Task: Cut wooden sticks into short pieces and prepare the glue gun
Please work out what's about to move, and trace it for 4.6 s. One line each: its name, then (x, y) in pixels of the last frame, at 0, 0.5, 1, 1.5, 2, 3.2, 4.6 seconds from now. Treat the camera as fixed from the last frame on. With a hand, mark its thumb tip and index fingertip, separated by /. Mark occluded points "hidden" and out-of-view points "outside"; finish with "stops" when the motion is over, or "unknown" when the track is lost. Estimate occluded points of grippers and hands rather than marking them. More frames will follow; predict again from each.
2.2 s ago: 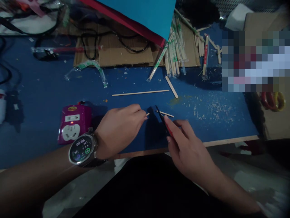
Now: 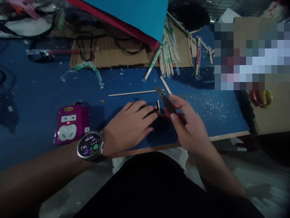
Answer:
red and black utility knife: (168, 106) (180, 112) (172, 121) (168, 121) stops
short thin wooden stick: (159, 108) (154, 113) (150, 112) (149, 111) (149, 111) (149, 111) (147, 111)
left hand: (152, 127)/(157, 116) (151, 124)/(151, 119) (145, 119)/(150, 113) (144, 118)/(148, 114) (145, 118)/(147, 115) (144, 117)/(147, 116) (141, 117)/(144, 113)
right hand: (172, 115)/(169, 95) (181, 118)/(174, 102) (172, 128)/(164, 107) (168, 128)/(156, 108) (167, 128)/(156, 108) (167, 126)/(154, 109) (167, 128)/(152, 109)

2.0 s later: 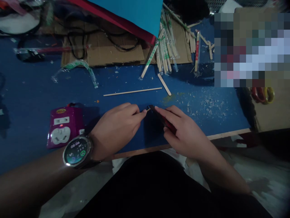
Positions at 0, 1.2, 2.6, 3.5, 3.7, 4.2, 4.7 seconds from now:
left hand: (142, 118)/(145, 115) (142, 117)/(145, 116) (139, 117)/(142, 113) (140, 119)/(142, 112) (134, 119)/(142, 113) (133, 116)/(139, 113) (132, 115)/(138, 113)

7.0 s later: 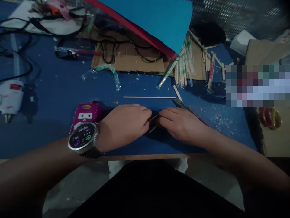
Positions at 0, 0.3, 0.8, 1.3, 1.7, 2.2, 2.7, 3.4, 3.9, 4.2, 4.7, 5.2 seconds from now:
short thin wooden stick: (153, 117) (157, 121) (156, 122) (157, 118) (157, 119) (159, 119) (159, 119) (159, 119) (159, 119) (159, 118) (159, 119) (160, 124)
longer thin wooden stick: (153, 129) (158, 124) (158, 123) (158, 121) (158, 121) (160, 121) (160, 121) (160, 121) (160, 121) (160, 121) (160, 121) (160, 127)
left hand: (148, 121)/(143, 124) (148, 122)/(147, 125) (150, 124)/(149, 121) (149, 118)/(146, 120) (151, 119)/(148, 122) (152, 119)/(149, 122) (153, 118)/(148, 121) (154, 119)/(150, 120) (153, 120)/(150, 120) (153, 120)/(150, 119) (152, 120)/(150, 120) (148, 119)/(152, 121)
right hand: (161, 124)/(159, 125) (163, 123)/(159, 122) (168, 121)/(166, 122) (169, 121)/(165, 120) (167, 121)/(164, 122) (170, 122)/(165, 119) (170, 121)/(168, 122) (171, 122)/(169, 123) (171, 122)/(169, 122) (172, 123)/(169, 123) (171, 122)/(169, 123) (169, 128)/(167, 129)

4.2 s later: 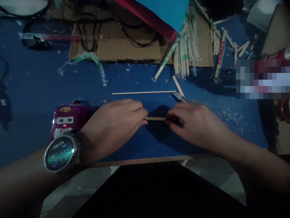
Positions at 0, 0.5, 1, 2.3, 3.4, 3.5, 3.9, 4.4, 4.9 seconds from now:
short thin wooden stick: (156, 117) (155, 117) (157, 123) (156, 121) (146, 114) (147, 114) (152, 116) (149, 116) (149, 116)
longer thin wooden stick: (157, 120) (157, 120) (158, 127) (159, 122) (153, 118) stops
left hand: (148, 120)/(145, 119) (147, 120)/(145, 120) (143, 119)/(147, 121) (145, 131)/(152, 128) (138, 118)/(142, 109) (140, 117)/(142, 114) (143, 118)/(147, 119) (139, 116)/(141, 118) (136, 117)/(138, 119)
right hand: (171, 121)/(168, 121) (170, 121)/(168, 121) (168, 128)/(165, 129) (163, 121)/(164, 125) (163, 119)/(162, 119) (163, 119)/(163, 119) (162, 117)/(160, 118) stops

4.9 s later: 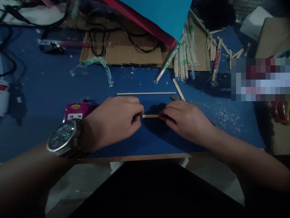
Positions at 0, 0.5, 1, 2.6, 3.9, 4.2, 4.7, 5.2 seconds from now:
red and black utility knife: (178, 99) (178, 99) (178, 99) (178, 99) (170, 133) (169, 135) (172, 127) (174, 131)
short thin wooden stick: (151, 115) (152, 115) (154, 115) (157, 114) (158, 114) (154, 114) (157, 114) (154, 112)
longer thin wooden stick: (154, 117) (155, 117) (156, 117) (167, 115) (167, 115) (166, 115) (167, 115) (166, 112)
left hand: (139, 115)/(140, 117) (142, 118)/(148, 118) (147, 117)/(150, 118) (146, 116)/(150, 118) (147, 116)/(153, 117) (146, 113)/(157, 105) (143, 116)/(157, 106) (146, 114)/(162, 92)
right hand: (163, 116)/(161, 117) (162, 116)/(161, 118) (163, 116)/(161, 118) (210, 140)/(206, 126) (171, 140)/(168, 119) (169, 145)/(166, 118) (177, 147)/(166, 132) (175, 146)/(169, 124)

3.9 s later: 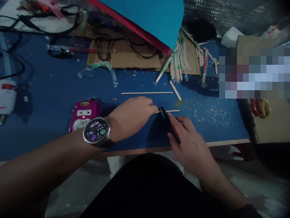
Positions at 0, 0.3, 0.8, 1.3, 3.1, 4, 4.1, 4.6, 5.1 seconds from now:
left hand: (149, 113)/(154, 114) (147, 109)/(157, 103) (146, 112)/(157, 103) (149, 110)/(162, 90) (147, 113)/(149, 118) (149, 112)/(160, 103) (151, 114)/(161, 102) (140, 117)/(156, 102) (144, 114)/(156, 104)
right hand: (171, 133)/(167, 114) (170, 137)/(166, 113) (176, 139)/(167, 125) (175, 139)/(169, 118) (165, 141)/(165, 114) (171, 139)/(163, 115) (170, 140)/(159, 118) stops

